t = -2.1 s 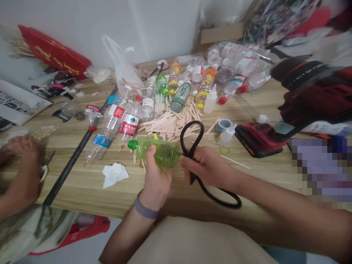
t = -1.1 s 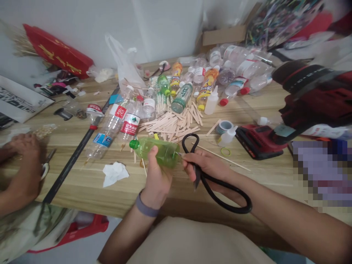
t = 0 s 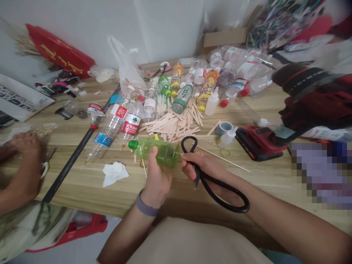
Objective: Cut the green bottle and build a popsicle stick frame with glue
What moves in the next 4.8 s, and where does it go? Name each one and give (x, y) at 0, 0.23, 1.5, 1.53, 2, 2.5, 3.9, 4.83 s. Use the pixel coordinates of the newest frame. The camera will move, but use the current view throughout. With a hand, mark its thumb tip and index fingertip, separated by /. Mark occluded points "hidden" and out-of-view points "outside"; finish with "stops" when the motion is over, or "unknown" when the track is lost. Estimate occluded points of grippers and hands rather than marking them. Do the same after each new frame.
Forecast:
green plastic bottle: (156, 151) (156, 151) (169, 150) (169, 150) (169, 147) (171, 146) (171, 148) (163, 143)
large black scissors: (203, 175) (197, 166) (204, 165) (203, 166) (203, 167) (199, 168) (200, 169) (202, 169)
left hand: (155, 143)/(166, 145) (155, 144)/(161, 142) (162, 145)/(168, 138) (163, 145)/(169, 139) (164, 137)/(170, 136) (168, 136)/(173, 137) (168, 137)/(173, 137) (170, 139)/(172, 137)
right hand: (180, 153)/(177, 172) (182, 162)/(186, 177) (186, 162)/(179, 151) (185, 163)/(179, 150) (187, 160)/(185, 168) (184, 160)/(186, 172) (185, 162)/(186, 166) (186, 163)/(188, 174)

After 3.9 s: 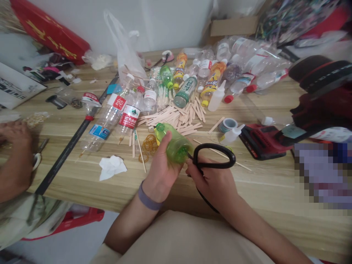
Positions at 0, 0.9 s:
green plastic bottle: (174, 144) (166, 138)
right hand: (189, 159)/(189, 164) (191, 160)/(191, 172)

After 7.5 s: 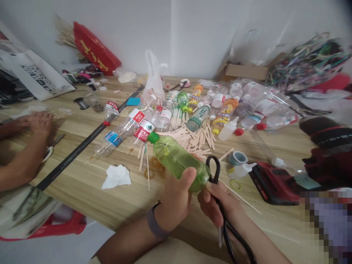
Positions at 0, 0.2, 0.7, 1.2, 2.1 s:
large black scissors: (221, 210) (223, 209) (218, 207) (218, 198) (213, 200)
right hand: (204, 179)/(197, 206) (205, 188)/(202, 190) (209, 186)/(202, 182) (201, 177)/(201, 201) (205, 181)/(201, 183)

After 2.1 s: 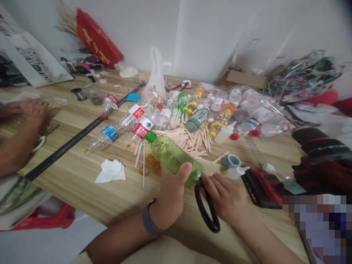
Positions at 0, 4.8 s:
large black scissors: (208, 199) (217, 203)
right hand: (201, 180)/(197, 183) (200, 180)/(196, 204)

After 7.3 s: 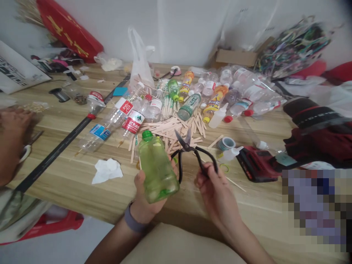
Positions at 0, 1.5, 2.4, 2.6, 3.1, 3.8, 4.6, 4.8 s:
green plastic bottle: hidden (161, 156) (157, 150) (157, 149) (154, 147) (153, 149) (165, 150) (157, 153)
large black scissors: (193, 154) (198, 193) (200, 179) (201, 182) (201, 178) (203, 186) (212, 208) (213, 191)
right hand: (215, 165)/(206, 167) (202, 197)/(194, 173) (205, 178)/(186, 163) (189, 184)/(180, 167) (206, 178)/(187, 163) (204, 185)/(188, 168) (204, 208)/(178, 193) (215, 188)/(200, 173)

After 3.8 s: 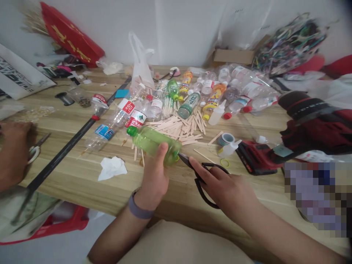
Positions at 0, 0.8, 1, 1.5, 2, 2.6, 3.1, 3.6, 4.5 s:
green plastic bottle: (155, 144) (167, 142) (159, 146) (167, 141) (168, 145) (163, 142) stops
large black scissors: (203, 177) (211, 195) (212, 180) (214, 200) (218, 200) (217, 196) (209, 186) (214, 191) (208, 179)
left hand: (169, 144)/(163, 141) (174, 145)/(174, 141) (178, 143)/(174, 142) (172, 144)/(181, 139) (173, 151)/(184, 143) (175, 150)/(180, 141) (179, 145)/(175, 139) (174, 147)/(178, 141) (180, 142)/(171, 135)
right hand: (204, 177)/(188, 161) (204, 195)/(180, 184) (214, 179)/(199, 163) (205, 195)/(184, 184) (212, 198)/(182, 188) (207, 198)/(180, 184) (205, 182)/(198, 165) (201, 191)/(191, 169) (205, 178)/(196, 161)

